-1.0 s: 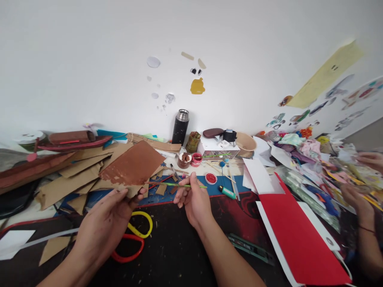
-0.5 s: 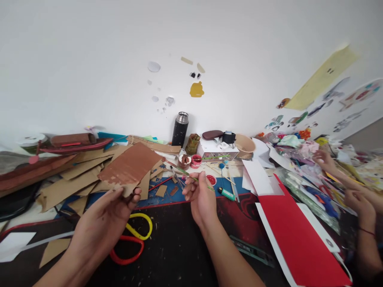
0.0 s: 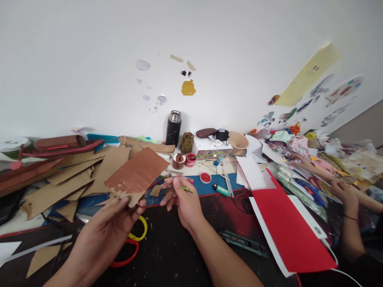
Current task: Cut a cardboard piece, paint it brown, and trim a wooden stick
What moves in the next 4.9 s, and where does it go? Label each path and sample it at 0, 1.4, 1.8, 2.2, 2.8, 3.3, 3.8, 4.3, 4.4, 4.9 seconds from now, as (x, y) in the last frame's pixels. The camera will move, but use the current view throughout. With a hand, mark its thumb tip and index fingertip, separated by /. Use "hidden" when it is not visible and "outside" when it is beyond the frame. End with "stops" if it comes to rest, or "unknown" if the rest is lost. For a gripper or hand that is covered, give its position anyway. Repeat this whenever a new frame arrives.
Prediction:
brown-painted cardboard piece: (138, 175) (146, 184) (145, 185) (145, 190) (143, 195) (142, 196) (139, 198) (125, 188) (126, 188) (140, 196)
thin green-handled paintbrush: (175, 183) (181, 188) (180, 187) (179, 188) (178, 189) (177, 189) (175, 190) (188, 172) (188, 172) (165, 186)
left hand: (132, 197)/(129, 197) (154, 212)/(158, 223) (157, 218)/(160, 218) (143, 205)/(145, 196) (126, 189)/(149, 187) (124, 192)/(151, 187) (120, 193)/(148, 188) (106, 184)/(130, 177) (109, 184)/(130, 177) (126, 191)/(149, 188)
right hand: (176, 177)/(166, 181) (171, 181)/(167, 188) (171, 180)/(166, 187) (170, 182)/(167, 189) (168, 183)/(165, 190) (166, 184)/(164, 191) (166, 184)/(162, 191) (200, 166)/(189, 171) (202, 167)/(190, 173) (185, 174)/(170, 186)

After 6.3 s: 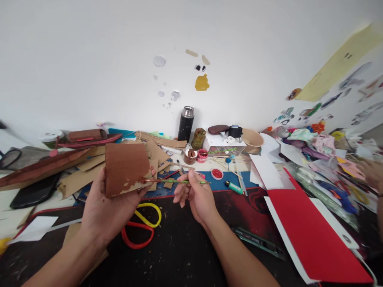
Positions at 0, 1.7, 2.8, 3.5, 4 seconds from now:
thin green-handled paintbrush: (177, 182) (165, 189) (162, 193) (165, 190) (170, 190)
left hand: (112, 166)/(129, 153) (110, 167)/(126, 153) (115, 170)/(133, 155) (117, 171)/(137, 156) (118, 169)/(136, 155)
right hand: (192, 170)/(181, 179) (178, 181)/(167, 188) (174, 183)/(165, 192) (177, 180)/(168, 189) (180, 178)/(171, 189)

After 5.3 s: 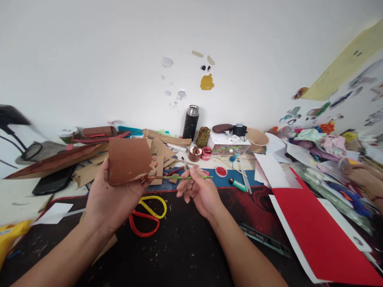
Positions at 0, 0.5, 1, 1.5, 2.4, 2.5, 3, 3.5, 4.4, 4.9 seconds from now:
brown-painted cardboard piece: (130, 160) (135, 163) (135, 163) (135, 163) (134, 162) (136, 163) (132, 161) (139, 163) (138, 163) (131, 160)
thin green-handled paintbrush: (180, 178) (180, 176) (174, 181) (179, 179) (186, 169) (186, 169) (183, 174) (187, 169) (187, 169) (184, 174)
left hand: (115, 156)/(133, 144) (121, 157)/(132, 146) (120, 157)/(131, 146) (121, 158)/(133, 146) (121, 156)/(129, 144) (122, 157)/(130, 145) (119, 155)/(127, 142) (125, 158)/(134, 146) (124, 157)/(133, 148) (116, 156)/(134, 144)
right hand: (191, 168)/(183, 177) (191, 167)/(182, 176) (188, 169)/(179, 180) (188, 169)/(180, 179) (198, 163)/(191, 169) (199, 163)/(191, 169) (197, 164)/(190, 173) (200, 163)/(191, 169) (200, 163)/(192, 169) (198, 164)/(190, 174)

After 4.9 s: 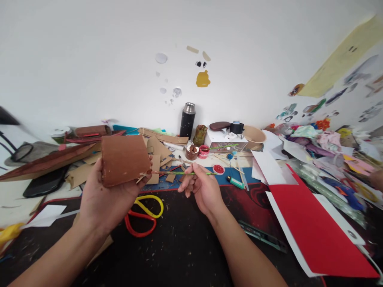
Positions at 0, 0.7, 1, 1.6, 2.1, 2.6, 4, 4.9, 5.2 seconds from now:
brown-painted cardboard piece: (125, 159) (127, 161) (128, 162) (124, 160) (129, 163) (125, 161) hidden (137, 167) (138, 167)
thin green-handled paintbrush: (180, 173) (179, 174) (177, 176) (179, 173) (183, 170) (180, 172) (173, 179) (176, 175) (182, 170)
right hand: (193, 162)/(186, 172) (192, 163)/(185, 173) (190, 164)/(181, 175) (194, 161)/(187, 171) (197, 161)/(190, 169) (196, 161)/(189, 171) (187, 167)/(179, 177) (190, 164)/(181, 174) (194, 162)/(186, 170)

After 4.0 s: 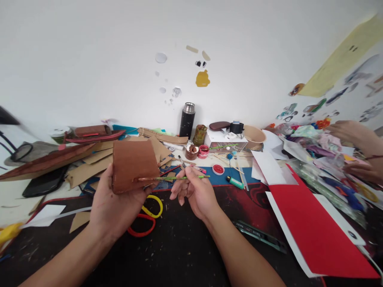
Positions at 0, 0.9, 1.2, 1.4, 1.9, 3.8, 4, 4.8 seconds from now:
thin green-handled paintbrush: (172, 179) (175, 175) (181, 170) (177, 174) (183, 169) (187, 168) (187, 168) (182, 172)
right hand: (186, 166)/(178, 177) (189, 164)/(180, 174) (193, 162)/(185, 170) (192, 162)/(183, 172) (197, 160)/(190, 168) (201, 159)/(193, 168) (201, 159)/(193, 167) (193, 163)/(185, 173)

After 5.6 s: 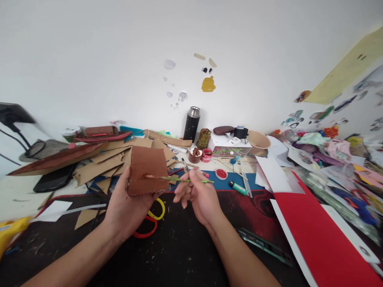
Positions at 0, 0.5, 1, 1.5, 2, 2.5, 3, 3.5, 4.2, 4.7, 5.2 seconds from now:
brown-painted cardboard piece: (148, 170) (152, 172) (155, 176) (158, 177) (153, 174) (139, 164) (131, 161) (135, 162) (130, 161) (130, 161) (136, 163)
thin green-handled paintbrush: (179, 179) (177, 182) (185, 173) (189, 170) (188, 171) (182, 178) (182, 176) (180, 181) (184, 176) (185, 175) (187, 175)
left hand: (134, 167)/(150, 157) (139, 169)/(155, 160) (143, 172)/(157, 163) (146, 173)/(160, 165) (138, 170)/(153, 160) (123, 160)/(143, 149) (116, 156)/(134, 145) (120, 158)/(139, 147) (115, 156)/(133, 143) (114, 156)/(133, 144) (120, 160)/(139, 148)
right hand: (192, 169)/(184, 179) (191, 170)/(182, 180) (197, 167)/(188, 174) (199, 166)/(190, 171) (200, 166)/(190, 172) (197, 167)/(187, 177) (199, 166)/(191, 175) (193, 169)/(184, 180) (200, 165)/(193, 175) stops

